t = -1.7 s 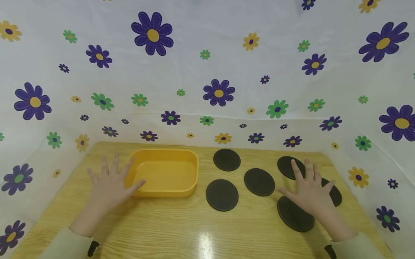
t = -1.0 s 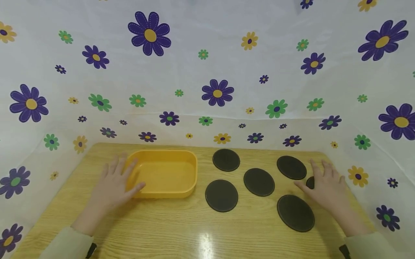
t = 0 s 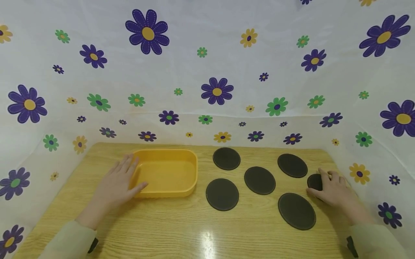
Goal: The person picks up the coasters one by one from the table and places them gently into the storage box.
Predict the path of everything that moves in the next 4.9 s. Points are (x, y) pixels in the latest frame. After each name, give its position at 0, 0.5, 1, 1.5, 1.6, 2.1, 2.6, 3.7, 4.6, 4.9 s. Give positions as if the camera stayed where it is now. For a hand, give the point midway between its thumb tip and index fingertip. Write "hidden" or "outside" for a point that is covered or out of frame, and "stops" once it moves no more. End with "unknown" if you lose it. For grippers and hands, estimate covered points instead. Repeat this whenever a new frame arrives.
black round coaster: (323, 189) (322, 188) (322, 189) (317, 184) (315, 182) (297, 170) (273, 164) (214, 153) (172, 166) (171, 171)
right hand: (312, 177) (312, 179) (311, 180) (308, 175) (305, 174) (286, 167) (265, 160) (208, 151) (168, 167) (165, 172)

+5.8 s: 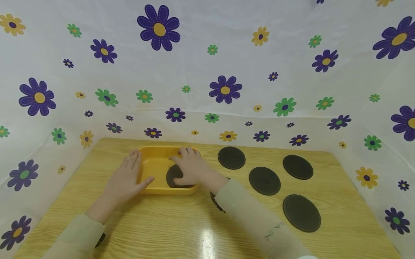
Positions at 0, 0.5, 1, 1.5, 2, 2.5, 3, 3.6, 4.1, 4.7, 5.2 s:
black round coaster: (231, 158) (231, 158) (231, 158) (231, 158) (230, 157) (230, 157) (229, 156) (216, 149) (198, 153) (179, 165) (179, 173)
right hand: (174, 168) (187, 155) (208, 149) (219, 152) (222, 156) (222, 156) (221, 155) (209, 149) (192, 153) (173, 166) (171, 172)

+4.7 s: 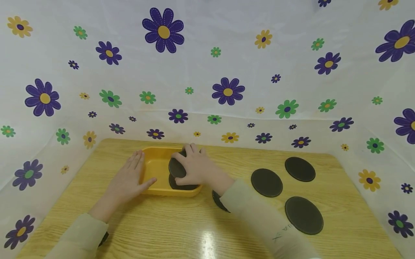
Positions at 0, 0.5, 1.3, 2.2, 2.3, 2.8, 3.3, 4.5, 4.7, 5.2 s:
black round coaster: (182, 165) (182, 174) (183, 176) stops
black round coaster: (224, 198) (224, 198) (224, 198) (224, 198) (224, 198) (224, 198) (228, 194) (228, 187) (226, 178) (210, 163)
right hand: (176, 167) (173, 173) (176, 172) (201, 175) (205, 176) (216, 185) (218, 193) (219, 187) (218, 177) (204, 163)

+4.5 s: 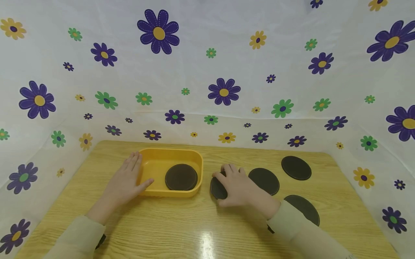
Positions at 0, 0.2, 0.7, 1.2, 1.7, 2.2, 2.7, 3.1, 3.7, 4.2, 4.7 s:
black round coaster: (225, 186) (223, 178) (207, 163) (189, 162) (179, 168) (180, 174) stops
right hand: (216, 187) (215, 177) (201, 163) (183, 163) (172, 168) (172, 174) (173, 174) (175, 171) (195, 160) (219, 163) (241, 169)

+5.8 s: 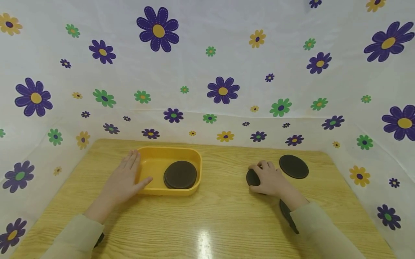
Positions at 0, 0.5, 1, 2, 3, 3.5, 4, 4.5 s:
black round coaster: (261, 178) (253, 171) (232, 160) (193, 157) (178, 173) stops
right hand: (249, 175) (244, 169) (225, 158) (187, 157) (170, 172) (171, 173) (172, 170) (186, 156)

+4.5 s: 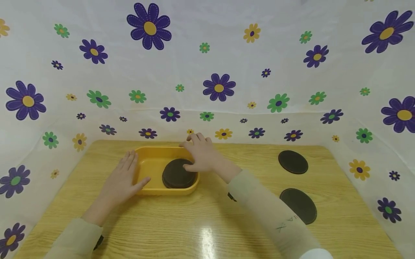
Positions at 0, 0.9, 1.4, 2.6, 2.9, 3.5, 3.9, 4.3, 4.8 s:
black round coaster: (293, 162) (293, 162) (293, 162) (292, 161) (292, 161) (291, 160) (279, 156) (261, 150) (241, 149)
right hand: (184, 155) (229, 149) (254, 149) (284, 155) (284, 155) (282, 155) (272, 151) (255, 148) (236, 148)

